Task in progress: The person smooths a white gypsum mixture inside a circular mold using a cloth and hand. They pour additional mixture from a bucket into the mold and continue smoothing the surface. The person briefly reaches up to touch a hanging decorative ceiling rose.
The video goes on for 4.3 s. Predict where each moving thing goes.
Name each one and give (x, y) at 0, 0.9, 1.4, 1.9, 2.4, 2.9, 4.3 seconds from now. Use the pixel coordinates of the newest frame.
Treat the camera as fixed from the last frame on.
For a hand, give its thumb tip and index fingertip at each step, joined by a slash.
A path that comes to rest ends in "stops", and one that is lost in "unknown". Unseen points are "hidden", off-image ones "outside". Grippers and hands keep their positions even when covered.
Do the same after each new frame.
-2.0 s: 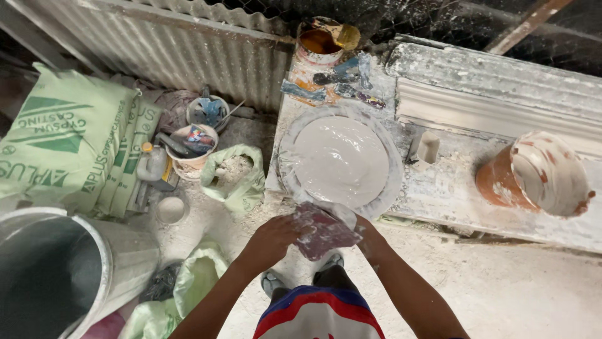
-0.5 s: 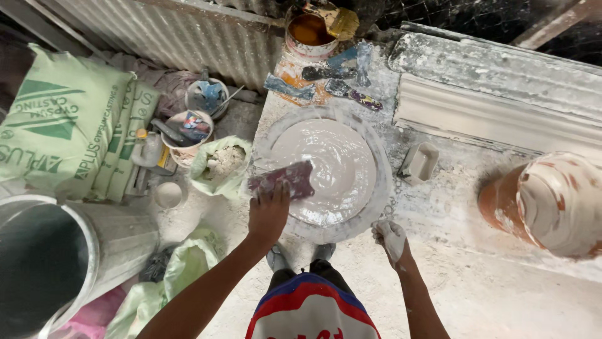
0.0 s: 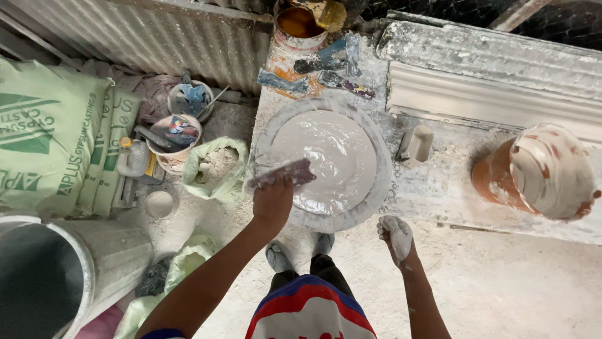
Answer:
maroon plaster-stained flat scraper: (283, 175) (267, 154) (257, 144) (212, 168) (193, 195) (207, 175) (257, 187)
left hand: (283, 191)/(282, 178) (241, 165)/(260, 153) (247, 160)/(245, 151) (209, 184)/(208, 178) (192, 214)/(193, 210) (205, 193)/(205, 189) (229, 190)/(253, 185)
right hand: (387, 218)/(381, 220) (374, 227)/(370, 230) (366, 227)/(362, 231) (292, 163)/(290, 174) (348, 125)/(339, 132) (258, 168)/(269, 161) (297, 163)/(300, 163)

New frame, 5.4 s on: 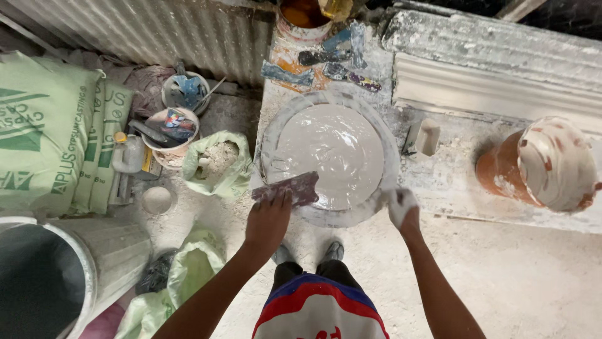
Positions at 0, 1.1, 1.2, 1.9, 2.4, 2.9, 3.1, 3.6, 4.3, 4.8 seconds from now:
maroon plaster-stained flat scraper: (288, 190) (345, 209) (359, 211) (391, 199) (434, 202) (378, 209) (264, 204) (236, 182) (233, 167) (222, 173)
left hand: (281, 211)/(285, 190) (347, 226)/(340, 208) (356, 233)/(350, 215) (392, 223)/(381, 207) (430, 233)/(422, 212) (372, 227)/(372, 193) (274, 218)/(235, 198) (240, 200)/(216, 172) (233, 187)/(212, 158) (222, 192)/(198, 165)
right hand: (391, 190)/(393, 193) (393, 198)/(392, 211) (387, 206)/(386, 215) (374, 209)/(369, 210) (388, 206)/(379, 205) (389, 141)/(385, 130) (338, 159)/(341, 134) (324, 174)/(339, 145) (306, 162)/(327, 141) (332, 197)/(342, 169)

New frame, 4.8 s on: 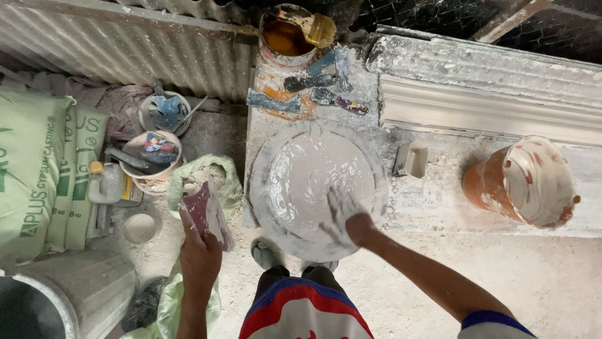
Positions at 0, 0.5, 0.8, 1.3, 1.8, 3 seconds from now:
maroon plaster-stained flat scraper: (206, 213) (209, 208) (204, 206) (198, 213) (176, 190) (228, 162)
left hand: (208, 234)/(179, 208) (210, 229)/(182, 205) (206, 229)/(172, 206) (198, 234)/(158, 218) (180, 216)/(150, 206) (223, 186)/(216, 174)
right hand: (320, 224)/(328, 193) (282, 221)/(293, 198) (331, 152)/(323, 159) (400, 137)/(407, 153) (367, 167)/(366, 176) (388, 162)/(360, 155)

